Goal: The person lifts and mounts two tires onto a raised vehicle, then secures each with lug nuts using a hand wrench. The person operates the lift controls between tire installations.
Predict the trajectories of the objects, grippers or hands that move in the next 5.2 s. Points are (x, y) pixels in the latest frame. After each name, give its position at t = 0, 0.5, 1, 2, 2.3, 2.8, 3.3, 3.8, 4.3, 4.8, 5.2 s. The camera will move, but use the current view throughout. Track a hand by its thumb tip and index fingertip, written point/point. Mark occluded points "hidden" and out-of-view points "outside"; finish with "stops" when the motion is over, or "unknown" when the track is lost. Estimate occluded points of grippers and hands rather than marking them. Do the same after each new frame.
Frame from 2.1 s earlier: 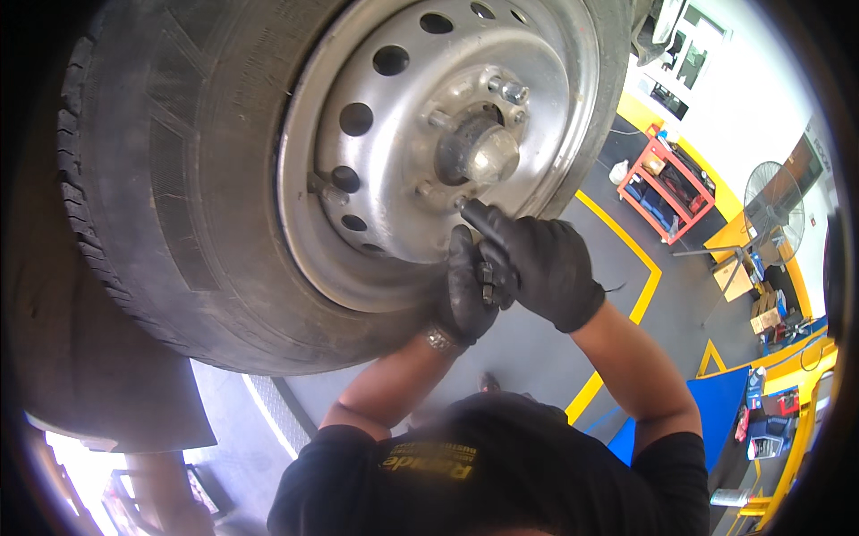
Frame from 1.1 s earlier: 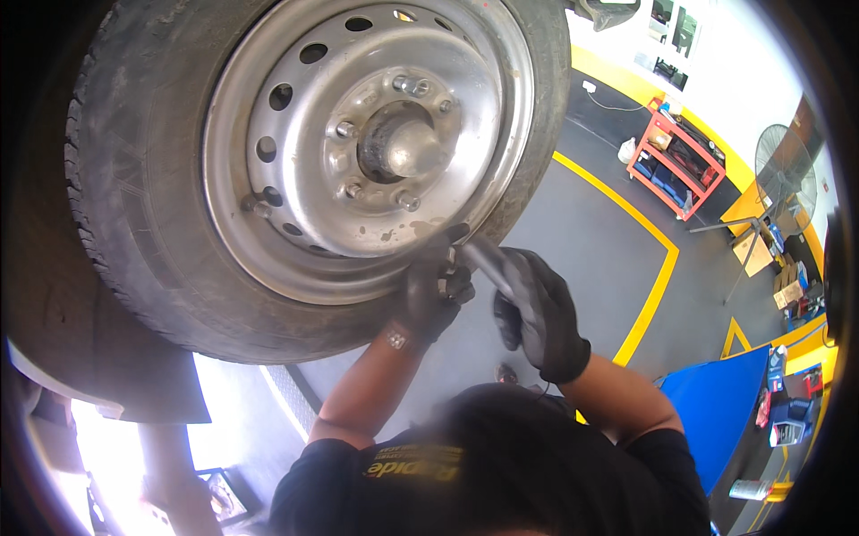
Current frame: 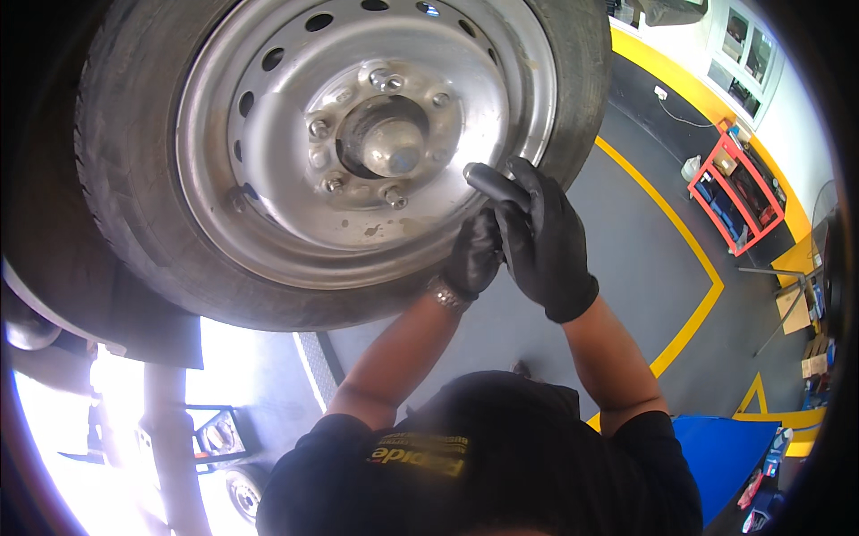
black deep socket wrench: (494, 185) (470, 167) (466, 167) (488, 170) (486, 161) (496, 162) (481, 167) (473, 158) (467, 155) (539, 209) (561, 276)
handful of chrome lug nuts: hidden hidden hidden hidden hidden hidden hidden hidden hidden (513, 197) (546, 231)
chrome lug nut: (470, 170) (444, 151) (434, 146) hidden hidden hidden hidden (448, 141) (440, 140) (444, 146) (444, 146)
left hand: (489, 210)/(520, 190) (476, 189)/(519, 172) (484, 200)/(502, 186) (458, 177)/(529, 154) (462, 180)/(532, 138) (489, 187)/(545, 168) (525, 188)/(538, 178) (509, 173)/(533, 167) (498, 159)/(534, 153) (482, 153)/(530, 150) (528, 188)/(568, 185)
right hand: (506, 207)/(520, 166) (478, 198)/(488, 152) (470, 199)/(490, 155) (509, 207)/(516, 164) (512, 182)/(528, 169) (506, 200)/(525, 163) (499, 196)/(510, 159) (484, 190)/(503, 164) (468, 165)/(483, 143) (538, 206)/(542, 208) (546, 297)/(573, 259)

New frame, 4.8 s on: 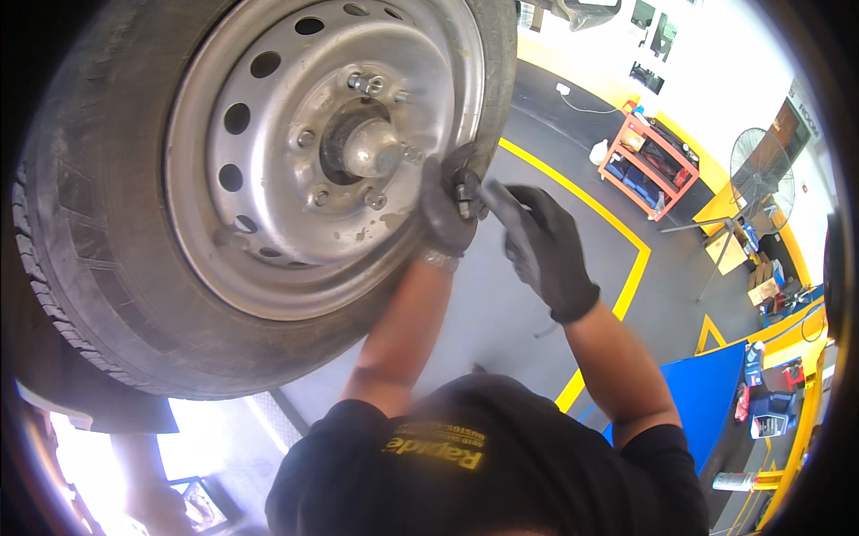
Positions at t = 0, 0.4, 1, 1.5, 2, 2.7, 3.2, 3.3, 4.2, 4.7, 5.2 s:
black deep socket wrench: (499, 204) (523, 263) (509, 242) (459, 261) (434, 284) (406, 229) (369, 218) (353, 209) (361, 219) (356, 206) (338, 206)
handful of chrome lug nuts: (464, 200) (506, 223) hidden hidden hidden hidden (369, 255) (367, 255) (382, 272) (380, 282) (370, 343)
chrome lug nut: hidden (516, 237) (494, 229) (416, 262) (415, 285) (351, 209) (321, 193) (315, 192) (311, 199) (318, 194) (310, 198)
left hand: (430, 162)/(476, 154) (488, 186)/(517, 180) (491, 230)/(494, 218) (416, 258)/(405, 253) (410, 299)/(408, 288) (357, 207)/(418, 212) (324, 207)/(385, 207) (323, 213)/(381, 202) (332, 202)/(377, 221) (351, 242)/(389, 239) (374, 346)/(393, 312)
right hand: (502, 200)/(499, 203) (514, 284)/(530, 246) (519, 243)/(495, 235) (475, 262)/(446, 247) (455, 294)/(431, 259) (399, 246)/(407, 198) (388, 248)/(389, 203) (385, 250)/(387, 210) (368, 251)/(384, 211) (386, 234)/(407, 213) (350, 225)/(355, 197)

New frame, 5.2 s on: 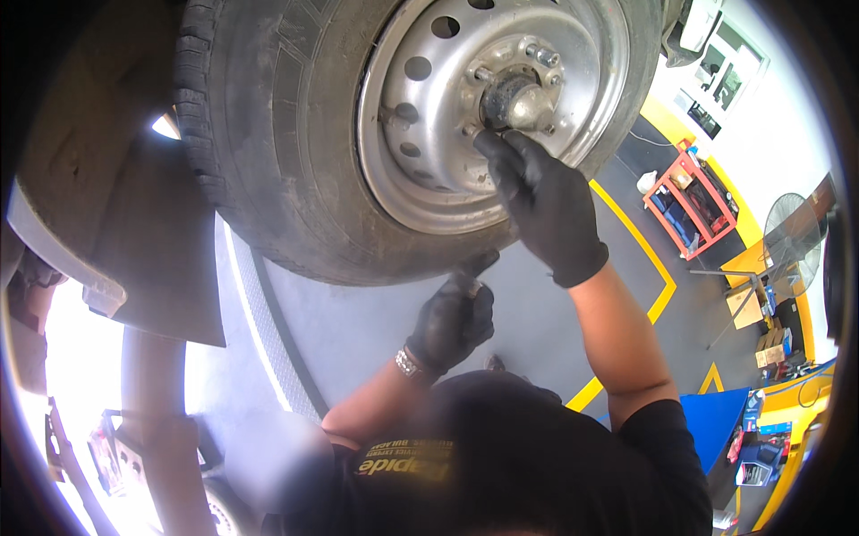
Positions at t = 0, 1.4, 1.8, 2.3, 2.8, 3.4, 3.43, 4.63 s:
black deep socket wrench: (494, 147) (584, 101) (574, 97) (571, 93) (573, 96) (579, 103) (584, 106) (571, 235)
handful of chrome lug nuts: (468, 287) (585, 148) (593, 158) (597, 164) hidden hidden hidden hidden
chrome lug nut: hidden (571, 82) (560, 83) (555, 81) (553, 80) hidden hidden (565, 84)
chrome lug nut: hidden hidden hidden hidden (538, 300) (522, 282) (524, 276) (548, 221)
left hand: (478, 288)/(493, 263) (562, 91)/(592, 114) (553, 87)/(589, 95) (566, 95)/(594, 107) (534, 282)/(540, 278) (516, 288)/(527, 267) (516, 278)/(527, 256) (529, 219)/(544, 193)
right hand: (506, 165)/(507, 146) (596, 129)/(608, 94) (593, 122)/(604, 103) (592, 117)/(603, 99) (600, 102)/(588, 102) (587, 121)/(578, 99) (591, 125)/(580, 101) (567, 258)/(587, 218)

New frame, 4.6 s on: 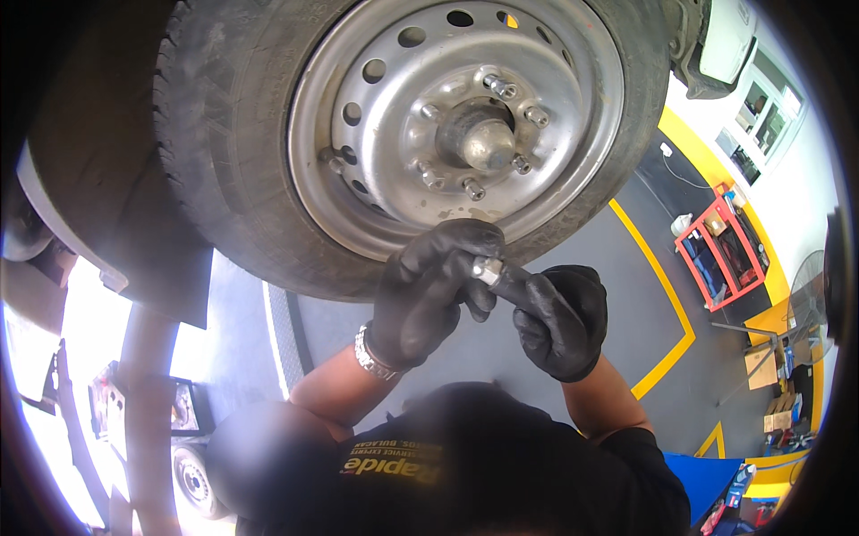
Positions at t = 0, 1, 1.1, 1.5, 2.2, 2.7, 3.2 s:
black deep socket wrench: (517, 287) (470, 135) (465, 133) (458, 136) (491, 139) (485, 133) (465, 153)
chrome lug nut: (487, 271) (440, 117) (439, 115) (440, 116) (449, 115) (447, 111) hidden
left hand: (460, 267)/(484, 241) (444, 143)/(477, 117) (448, 151)/(476, 120) (454, 152)/(477, 117) (486, 147)/(494, 144) (463, 118)/(485, 121) (384, 184)/(420, 135)
right hand: (517, 308)/(527, 273) (478, 162)/(483, 117) (475, 164)/(477, 110) (494, 171)/(470, 125) (512, 177)/(535, 139) (506, 165)/(536, 125) (480, 183)/(499, 125)

